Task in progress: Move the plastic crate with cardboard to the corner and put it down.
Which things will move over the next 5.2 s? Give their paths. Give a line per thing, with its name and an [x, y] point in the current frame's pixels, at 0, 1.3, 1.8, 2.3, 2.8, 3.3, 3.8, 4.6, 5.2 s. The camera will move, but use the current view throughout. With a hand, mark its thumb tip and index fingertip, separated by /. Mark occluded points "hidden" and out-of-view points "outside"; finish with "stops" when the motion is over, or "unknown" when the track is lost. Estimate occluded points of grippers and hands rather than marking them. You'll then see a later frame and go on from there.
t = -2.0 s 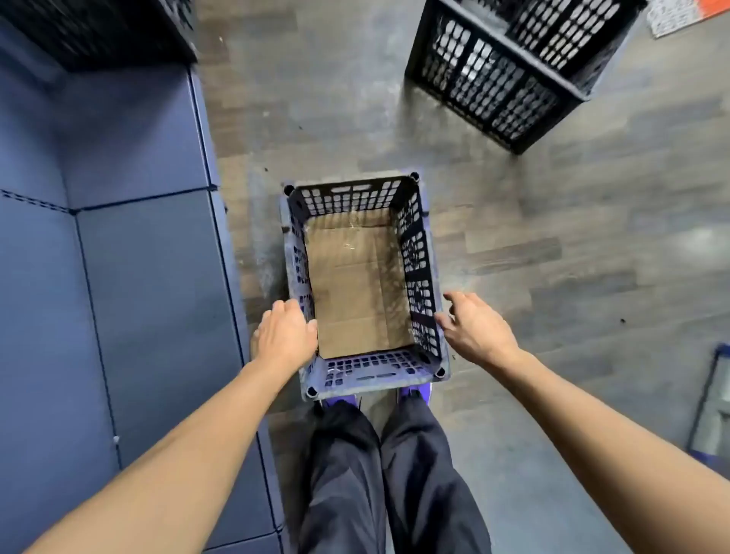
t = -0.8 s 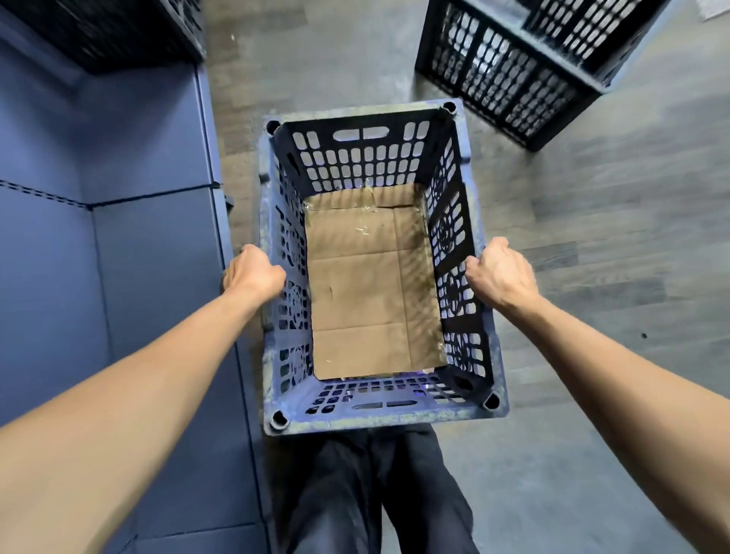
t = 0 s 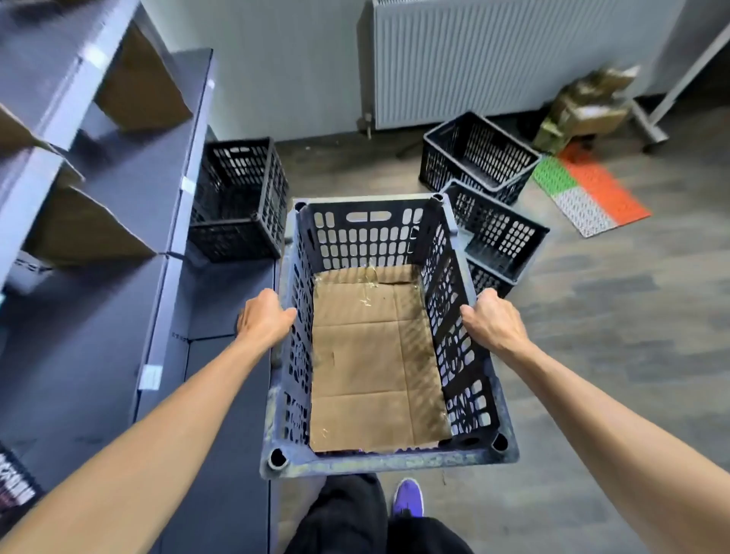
dark blue plastic crate lined with cardboard: [376, 340] [355, 163] [333, 133] [305, 102] [321, 71] [320, 45] [307, 31] [311, 17] [299, 29]
left hand: [286, 310]/[271, 313] [267, 119]/[254, 120] [253, 94]/[242, 96] [234, 61]/[222, 58] [256, 37]/[246, 34] [260, 23]/[248, 17] [251, 14]/[241, 9] [267, 21]/[264, 20] [261, 39]/[261, 44]
right hand: [472, 307]/[484, 310] [435, 96]/[441, 105] [402, 70]/[410, 78] [370, 47]/[378, 56] [373, 20]/[382, 27] outside/[372, 5] outside outside outside

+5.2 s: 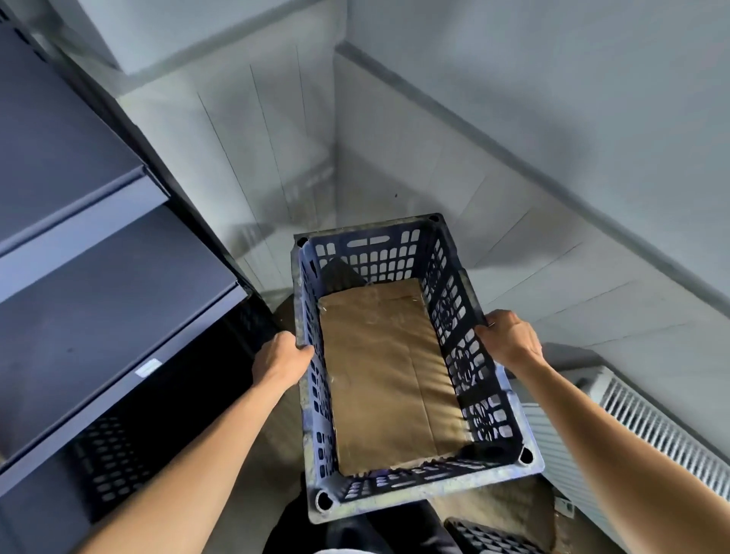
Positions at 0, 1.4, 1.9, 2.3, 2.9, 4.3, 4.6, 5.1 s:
dark blue plastic crate lined with cardboard: [397, 366] [386, 362] [383, 358] [379, 354] [375, 351] [382, 337] [388, 347] [392, 341]
left hand: [309, 345]/[296, 359] [351, 373]/[345, 379] [359, 371]/[354, 381] [359, 374]/[358, 377] [361, 381]/[349, 376] [381, 401]/[383, 394] [386, 410]/[384, 405] [393, 407]/[394, 400]
right hand: [481, 326]/[482, 333] [421, 313]/[425, 316] [420, 315]/[421, 316] [420, 324]/[421, 317] [418, 368]/[413, 364] [407, 416]/[406, 410] [409, 433]/[408, 425] [418, 425]/[416, 419]

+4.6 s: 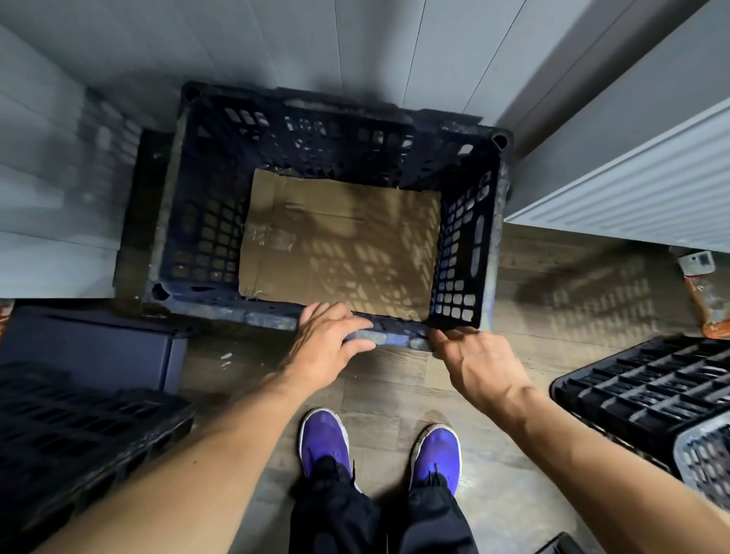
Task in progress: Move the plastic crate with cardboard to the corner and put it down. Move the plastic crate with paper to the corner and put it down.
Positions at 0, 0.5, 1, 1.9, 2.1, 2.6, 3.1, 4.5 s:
dark blue plastic crate lined with cardboard: [335, 223] [334, 210] [309, 195] stops
dark gray plastic crate with a sheet of paper: [561, 545] [561, 545] [561, 545] [561, 545] [561, 545] [561, 545] [561, 545] outside
left hand: [376, 340]/[369, 327] [386, 323]/[381, 306] [409, 359]/[395, 317] outside outside outside outside outside
right hand: [444, 346]/[433, 331] [452, 324]/[441, 313] [502, 383]/[495, 350] outside outside outside outside outside

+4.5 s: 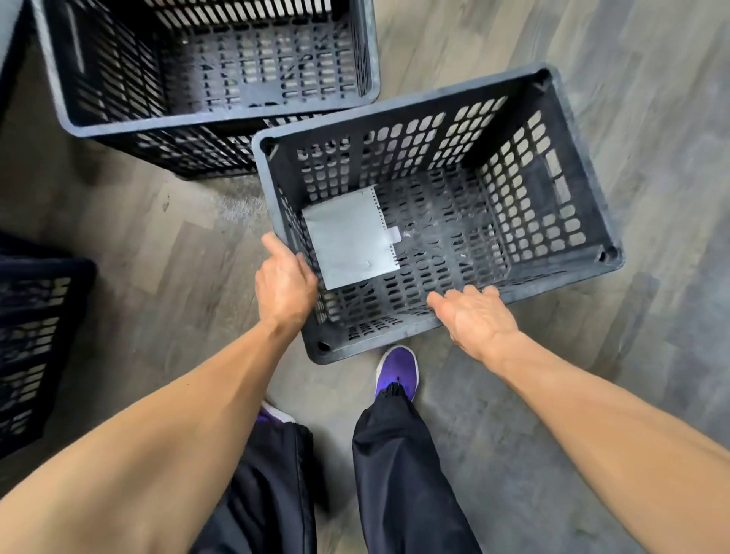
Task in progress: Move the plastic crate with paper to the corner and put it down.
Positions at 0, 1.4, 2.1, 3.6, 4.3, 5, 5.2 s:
dark gray plastic crate with a sheet of paper: [428, 217] outside outside outside outside outside outside
left hand: [294, 252]/[280, 249] outside outside outside outside outside outside
right hand: [470, 323]/[441, 306] outside outside outside outside outside outside

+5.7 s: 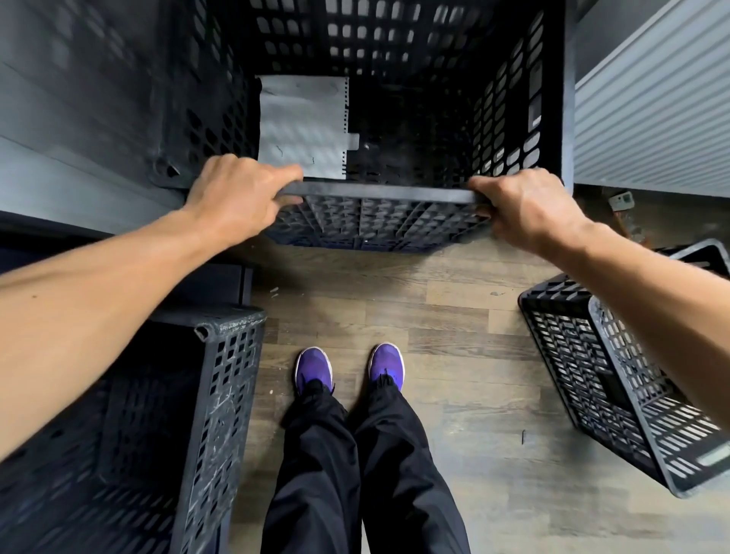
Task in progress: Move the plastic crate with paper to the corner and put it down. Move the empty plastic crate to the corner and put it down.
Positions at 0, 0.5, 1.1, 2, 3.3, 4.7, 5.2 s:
dark gray plastic crate with a sheet of paper: [371, 112] [366, 103] [380, 119] [379, 99] [366, 90] [249, 105] [249, 105]
left hand: [296, 195]/[290, 184] [299, 186]/[291, 178] [310, 202]/[304, 190] [281, 199]/[260, 195] [289, 201]/[263, 190] outside [665, 411]/[679, 389]
right hand: [486, 206]/[475, 192] [484, 198]/[472, 185] [489, 212]/[482, 205] [379, 204]/[395, 190] [386, 211]/[397, 190] outside [702, 456]/[711, 435]

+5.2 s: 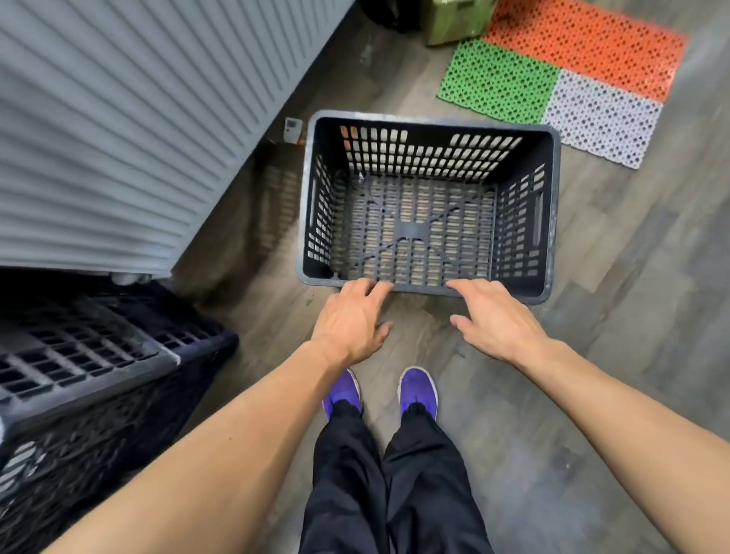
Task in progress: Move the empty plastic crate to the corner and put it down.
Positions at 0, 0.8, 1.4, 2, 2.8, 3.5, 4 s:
empty black plastic crate: [427, 208] [424, 209] [430, 202] [426, 241] [422, 258] [288, 269] outside
left hand: [389, 321]/[386, 282] [366, 284]/[371, 277] [385, 279]/[362, 274] [401, 286]/[352, 271] [401, 340]/[323, 328] unknown
right hand: [454, 313]/[452, 277] [443, 299]/[441, 285] [448, 283]/[454, 283] [448, 290]/[465, 290] [478, 331]/[511, 320] unknown

